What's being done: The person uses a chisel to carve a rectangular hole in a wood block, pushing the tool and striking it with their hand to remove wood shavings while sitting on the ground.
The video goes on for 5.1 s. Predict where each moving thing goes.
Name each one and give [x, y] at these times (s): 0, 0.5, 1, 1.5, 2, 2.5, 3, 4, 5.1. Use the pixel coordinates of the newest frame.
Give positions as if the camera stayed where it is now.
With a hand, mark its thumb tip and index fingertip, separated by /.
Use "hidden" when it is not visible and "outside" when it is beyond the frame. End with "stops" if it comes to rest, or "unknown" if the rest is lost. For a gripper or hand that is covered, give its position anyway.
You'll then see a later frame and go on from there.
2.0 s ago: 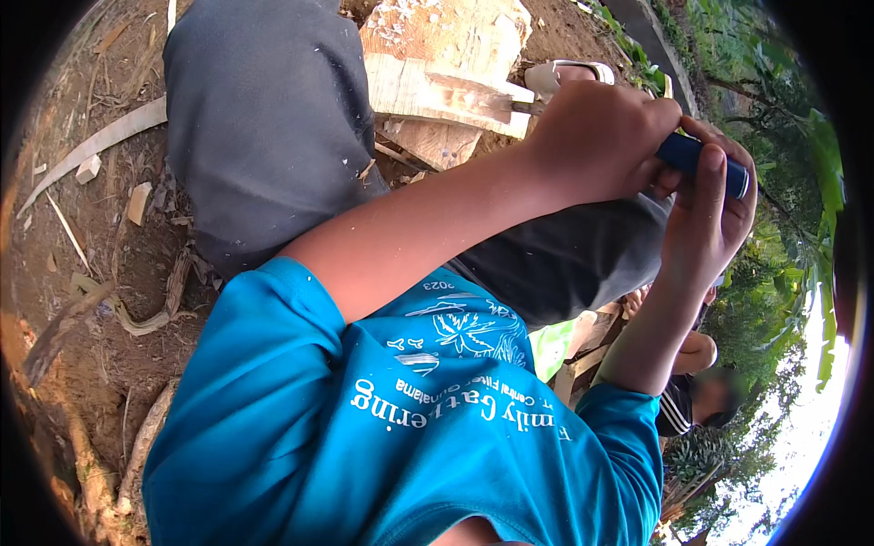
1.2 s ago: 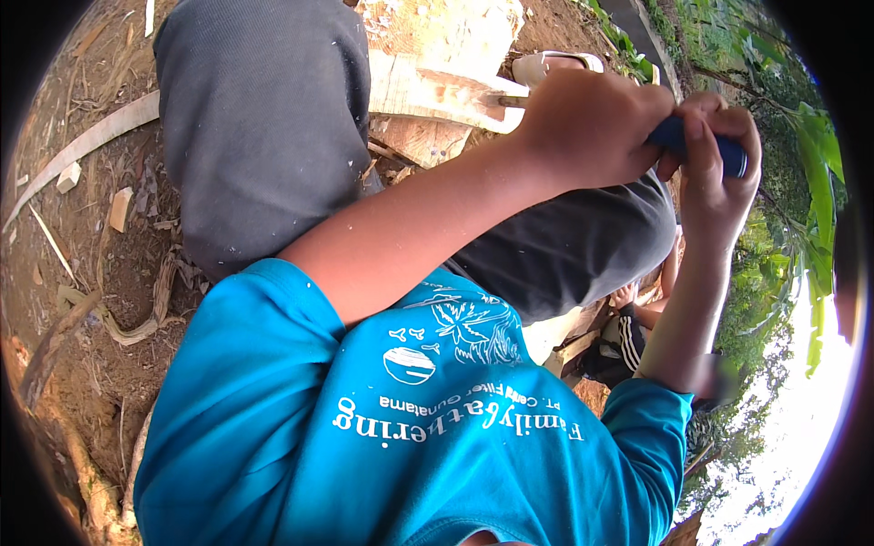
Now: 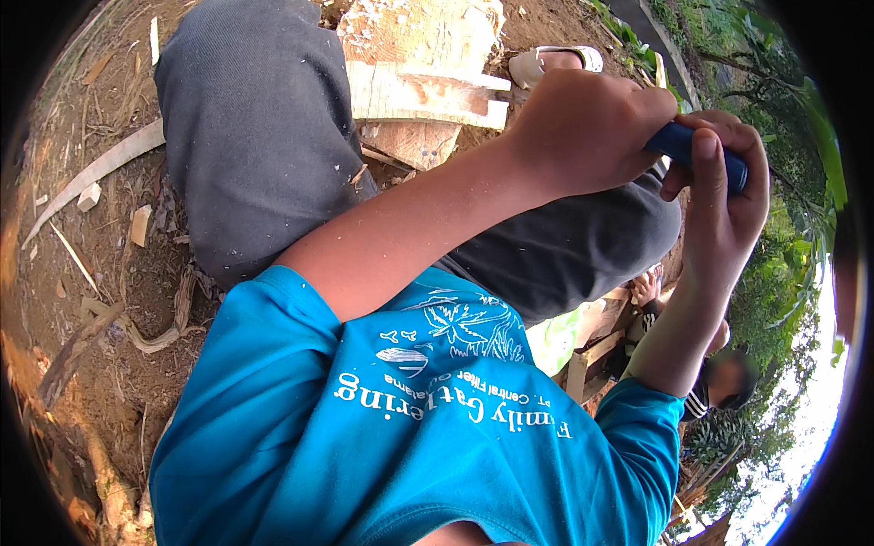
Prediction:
blue-handled chisel: [669, 141] [652, 106] [612, 143] [633, 131] [648, 103] [615, 141] [642, 109] [655, 137] [653, 138]
left hand: [647, 142]/[650, 117] [648, 118]/[647, 95] [591, 140]/[586, 127] [623, 137]/[622, 112] [644, 112]/[642, 89] [590, 143]/[587, 129] [641, 117]/[639, 93] [643, 143]/[647, 118] [627, 141]/[637, 118]
right hand: [701, 125]/[695, 122] [671, 76]/[674, 87] [637, 137]/[629, 138] [662, 118]/[661, 128] [666, 81]/[666, 95] [640, 127]/[631, 130] [664, 85]/[666, 98] [680, 110]/[684, 124] [678, 119]/[677, 127]

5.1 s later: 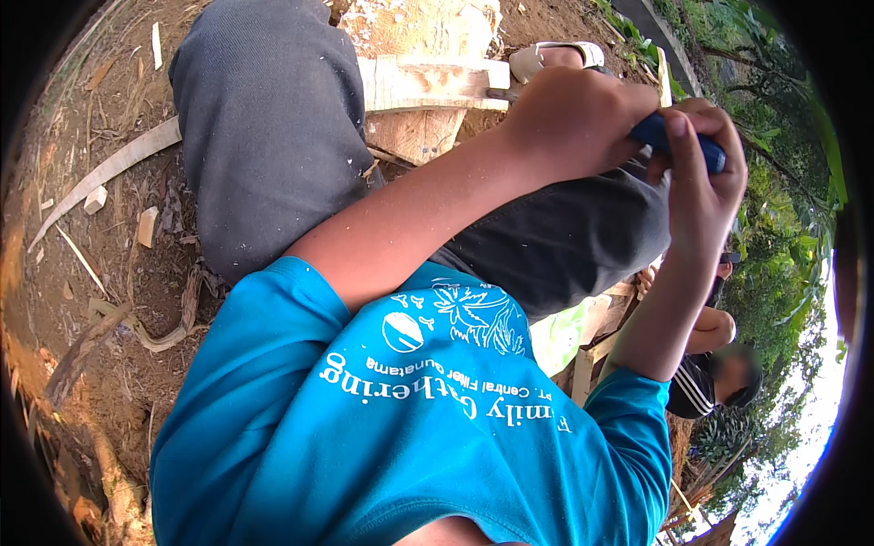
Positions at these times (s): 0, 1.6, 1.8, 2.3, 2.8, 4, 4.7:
blue-handled chisel: [650, 131] [653, 112] [653, 108] [597, 100] [653, 117] [652, 105] [615, 99]
left hand: [625, 136]/[634, 112] [638, 126]/[649, 98] [632, 121]/[643, 92] [573, 98]/[579, 78] [628, 125]/[638, 99] [637, 116]/[643, 87] [595, 101]/[592, 86]
right hand: [674, 110]/[674, 119] [668, 75]/[677, 105] [669, 68]/[675, 101] [608, 71]/[611, 91] [663, 76]/[671, 105] [694, 62]/[680, 88] [647, 70]/[637, 87]

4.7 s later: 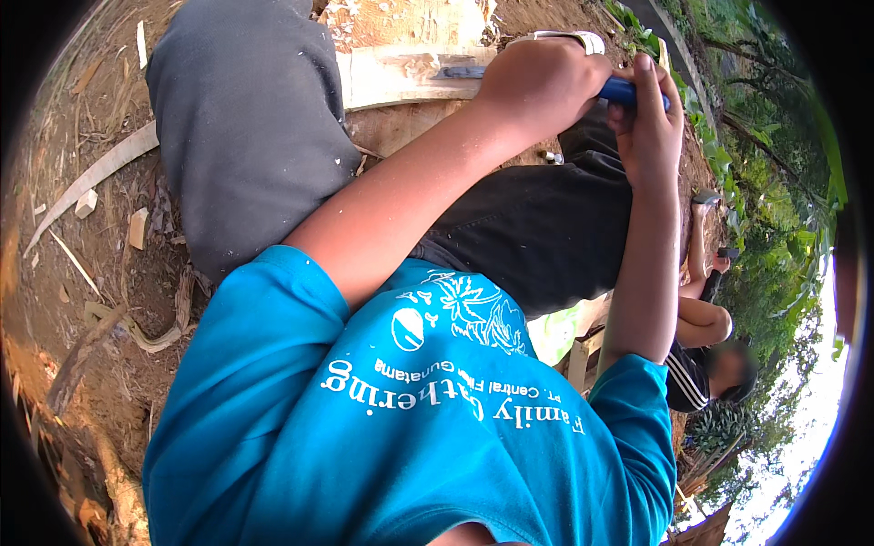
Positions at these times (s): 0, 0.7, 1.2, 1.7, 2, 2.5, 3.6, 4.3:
blue-handled chisel: [613, 90] [645, 69] [640, 79] [609, 75] [620, 92] [638, 87] [619, 105] [608, 83]
left hand: [592, 91]/[589, 76] [638, 82]/[639, 58] [615, 83]/[616, 67] [578, 75]/[580, 64] [596, 95]/[608, 75] [611, 93]/[619, 75] [594, 101]/[599, 84] [576, 79]/[587, 66]
right hand: [648, 60]/[637, 77] [685, 19]/[674, 40] [674, 44]/[659, 60] [631, 44]/[614, 58] [660, 59]/[635, 75] [676, 52]/[654, 63] [662, 76]/[636, 86] [641, 53]/[619, 62]

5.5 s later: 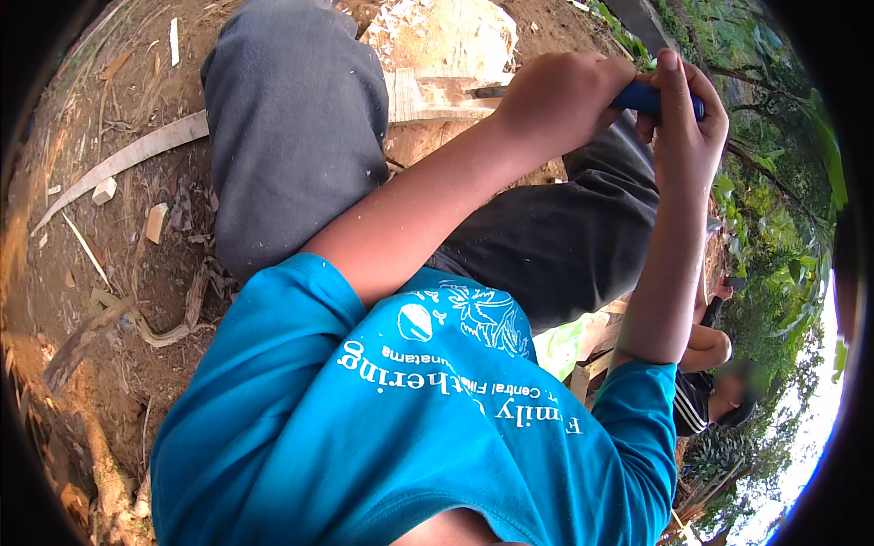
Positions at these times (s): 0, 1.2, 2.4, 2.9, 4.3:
blue-handled chisel: [634, 97] [615, 114] [611, 119] [629, 132] [646, 136]
wood block with rectangular slot: [440, 97] [440, 97] [424, 97] [432, 112] [404, 94]
left hand: [611, 109]/[621, 83] [592, 113]/[620, 96] [425, 83]/[449, 55] [417, 124]/[417, 75] [400, 104]/[391, 68]
right hand: [664, 53]/[649, 71] [650, 84]/[633, 97] [668, 108]/[647, 97] [694, 120]/[668, 112] [720, 142]/[696, 134]

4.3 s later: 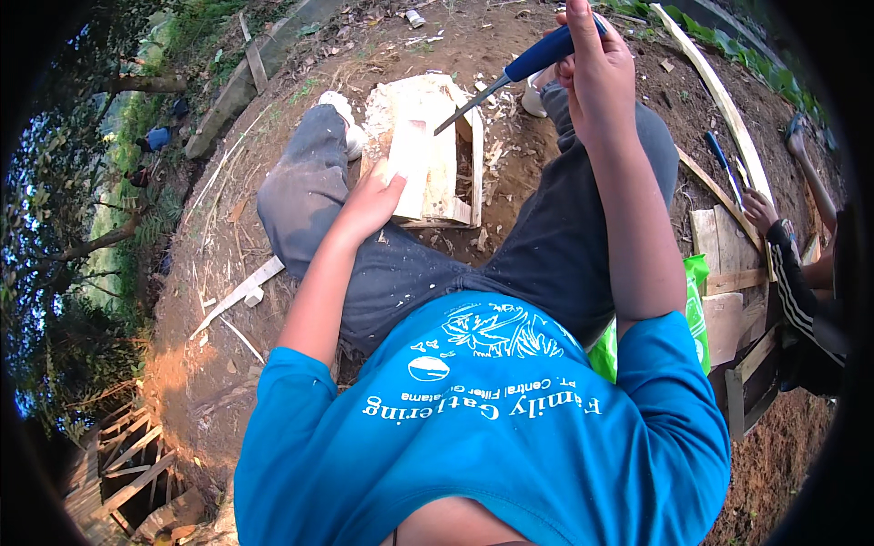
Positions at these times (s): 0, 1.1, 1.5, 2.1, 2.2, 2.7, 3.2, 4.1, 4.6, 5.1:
blue-handled chisel: [519, 70] [390, 89] [384, 91] [318, 154] [319, 153] [327, 150] [375, 128] [336, 136] [335, 147] [327, 166]
left hand: [403, 175]/[393, 154] [432, 80]/[410, 80] [425, 95]/[414, 82] [427, 201]/[393, 171] [427, 198]/[391, 169] [431, 193]/[395, 176] [430, 194]/[394, 175] [426, 193]/[407, 179] [427, 194]/[395, 182] [432, 196]/[397, 187]
right hand: [568, 3]/[558, 21] [308, 25]/[332, 57] [295, 39]/[324, 65] [251, 107]/[281, 121] [254, 106]/[282, 121] [263, 107]/[287, 118] [344, 59]/[376, 80] [270, 71]/[297, 69] [270, 93]/[297, 84] [273, 118]/[306, 131]

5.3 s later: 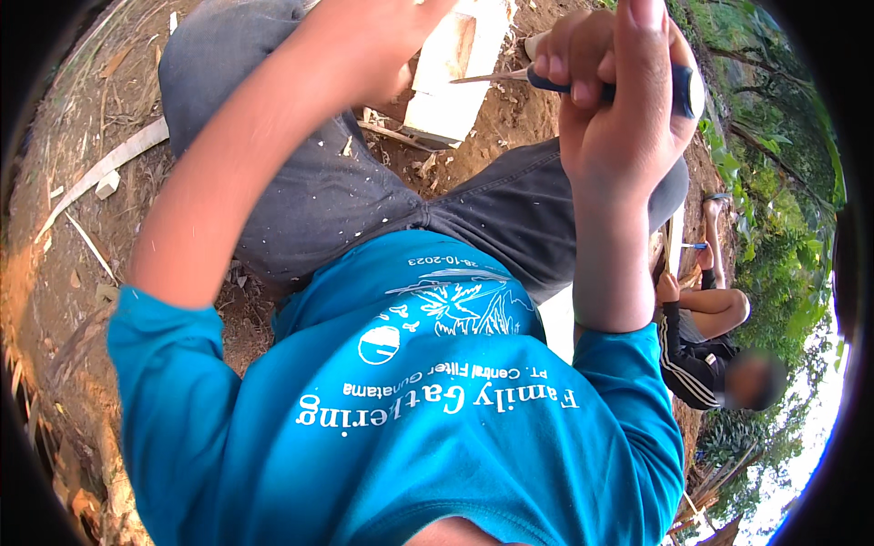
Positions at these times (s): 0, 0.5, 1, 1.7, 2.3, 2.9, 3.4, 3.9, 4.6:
blue-handled chisel: [544, 78] [625, 76] [557, 32] [526, 34] [520, 39] [510, 31] [574, 25] [522, 21] [568, 20]
left hand: [432, 59]/[435, 3] [436, 101]/[425, 47] [435, 100]/[412, 49] [442, 103]/[424, 47] [437, 102]/[416, 46] [431, 106]/[409, 45] [433, 107]/[413, 45] stops
right hand: outside/[607, 51] [818, 147]/[745, 66] unknown

